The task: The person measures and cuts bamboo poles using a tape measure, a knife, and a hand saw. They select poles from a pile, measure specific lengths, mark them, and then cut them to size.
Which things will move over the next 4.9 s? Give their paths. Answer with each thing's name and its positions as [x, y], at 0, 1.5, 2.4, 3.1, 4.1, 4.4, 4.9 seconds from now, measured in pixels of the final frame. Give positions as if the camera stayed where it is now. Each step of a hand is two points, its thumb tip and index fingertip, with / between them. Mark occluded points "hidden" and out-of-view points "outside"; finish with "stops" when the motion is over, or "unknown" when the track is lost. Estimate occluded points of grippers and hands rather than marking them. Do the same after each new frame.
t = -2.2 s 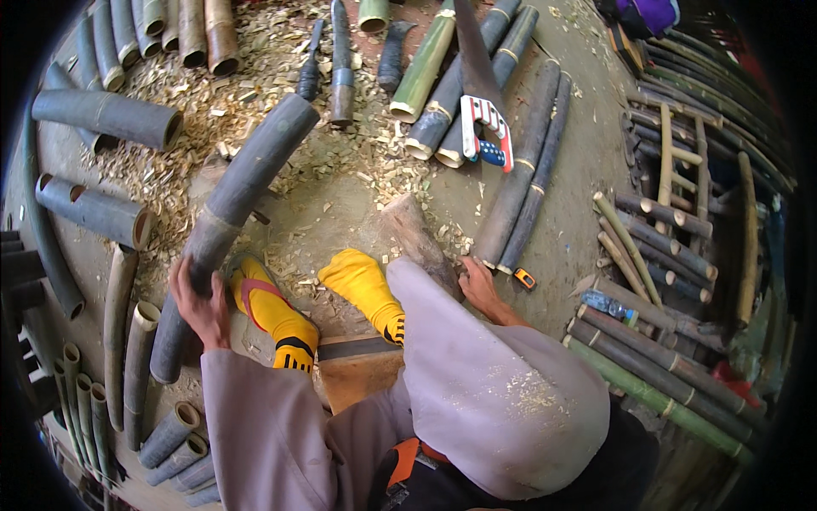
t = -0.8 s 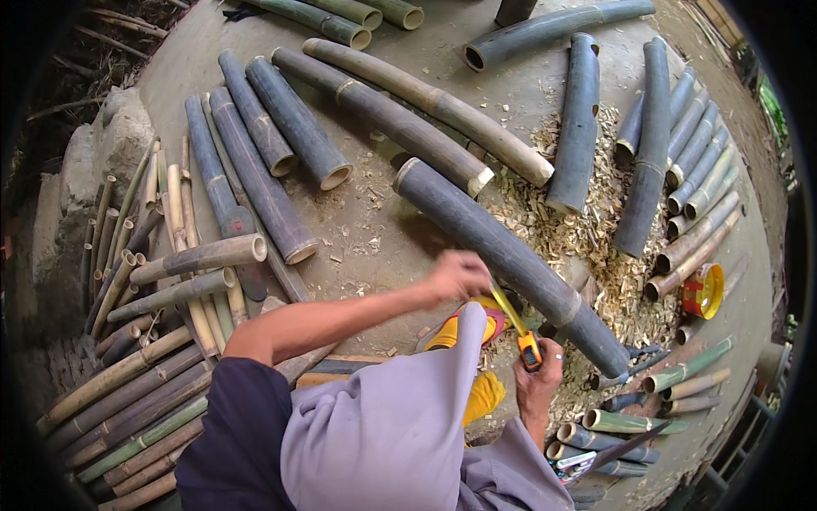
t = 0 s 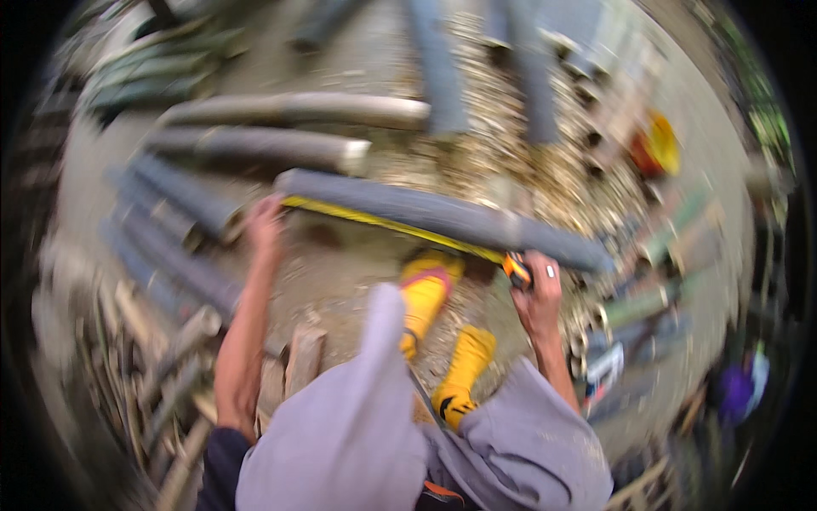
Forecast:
yellow and orange tape measure: [516, 270] [587, 263] stops
dark-handled knife: hidden [626, 278] [560, 323] [554, 306] [546, 311] [570, 340] [600, 284]
left hand: [278, 198]/[278, 195] [552, 255]/[565, 245] [556, 260]/[569, 250] [560, 264]/[575, 252] [554, 261]/[567, 249] [559, 261]/[578, 246] [558, 261]/[578, 244]
right hand: [519, 284]/[525, 258] [614, 276]/[630, 274] [553, 324]/[562, 312] [547, 312]/[559, 297] [543, 318]/[549, 308] [571, 333]/[583, 326] [596, 277]/[620, 275]

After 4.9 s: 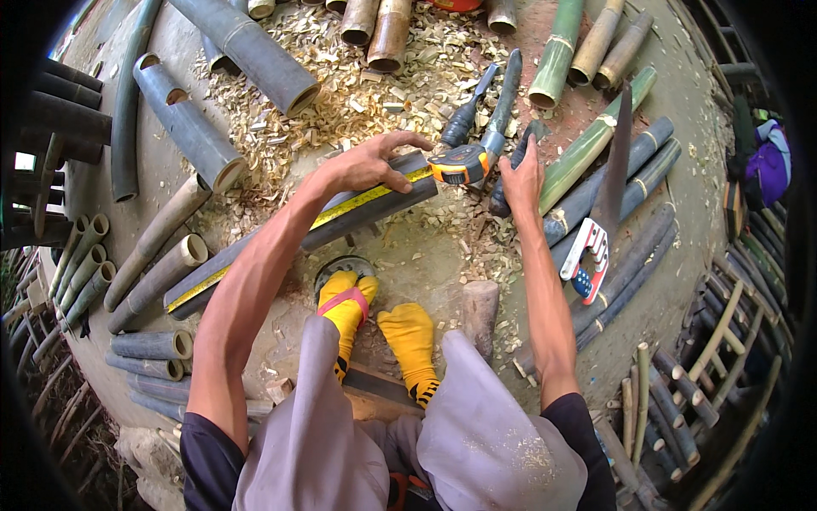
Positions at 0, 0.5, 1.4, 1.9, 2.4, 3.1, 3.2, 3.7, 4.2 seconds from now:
yellow and orange tape measure: [460, 166] [459, 167] [457, 168] [449, 185] [379, 241] [364, 273] [366, 276] [384, 279] [426, 266]
blue-gray bamboo tube with cut holes: [189, 124] [189, 124] [189, 124] [189, 124] [189, 124] [189, 124] [189, 124] [182, 113] [260, 128]
right hand: [505, 158]/[537, 134] [510, 149]/[539, 131] [469, 185]/[463, 147] [466, 198]/[461, 165] [393, 257]/[382, 226] [379, 285]/[374, 258] [375, 287]/[372, 263] [393, 289]/[392, 265] [422, 284]/[439, 254]

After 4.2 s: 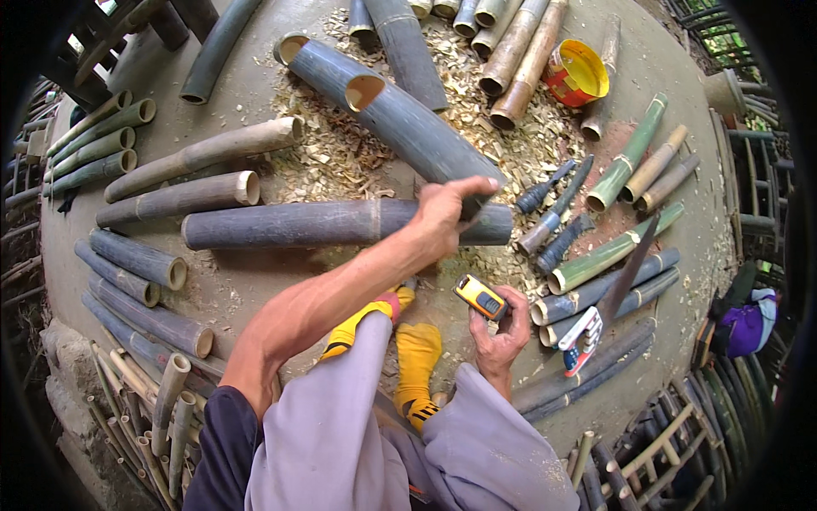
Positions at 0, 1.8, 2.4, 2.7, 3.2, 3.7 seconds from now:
yellow and orange tape measure: [481, 298] [522, 310] [509, 179] [485, 212] [415, 255] [496, 152]
blue-gray bamboo tube with cut holes: [396, 118] [306, 44] stops
dark gray bamboo pole: [406, 49] [393, 179] [326, 137] [336, 132] stops
left hand: [488, 183]/[477, 182] [432, 185]/[425, 174] [429, 140]/[420, 154] [450, 197]/[444, 199] [392, 238]/[386, 240] [181, 133]/[186, 134]
right hand: [471, 311]/[496, 292] [514, 315]/[535, 301] [505, 186]/[519, 179] [478, 221]/[501, 205] [426, 262]/[423, 233] [502, 172]/[511, 141]

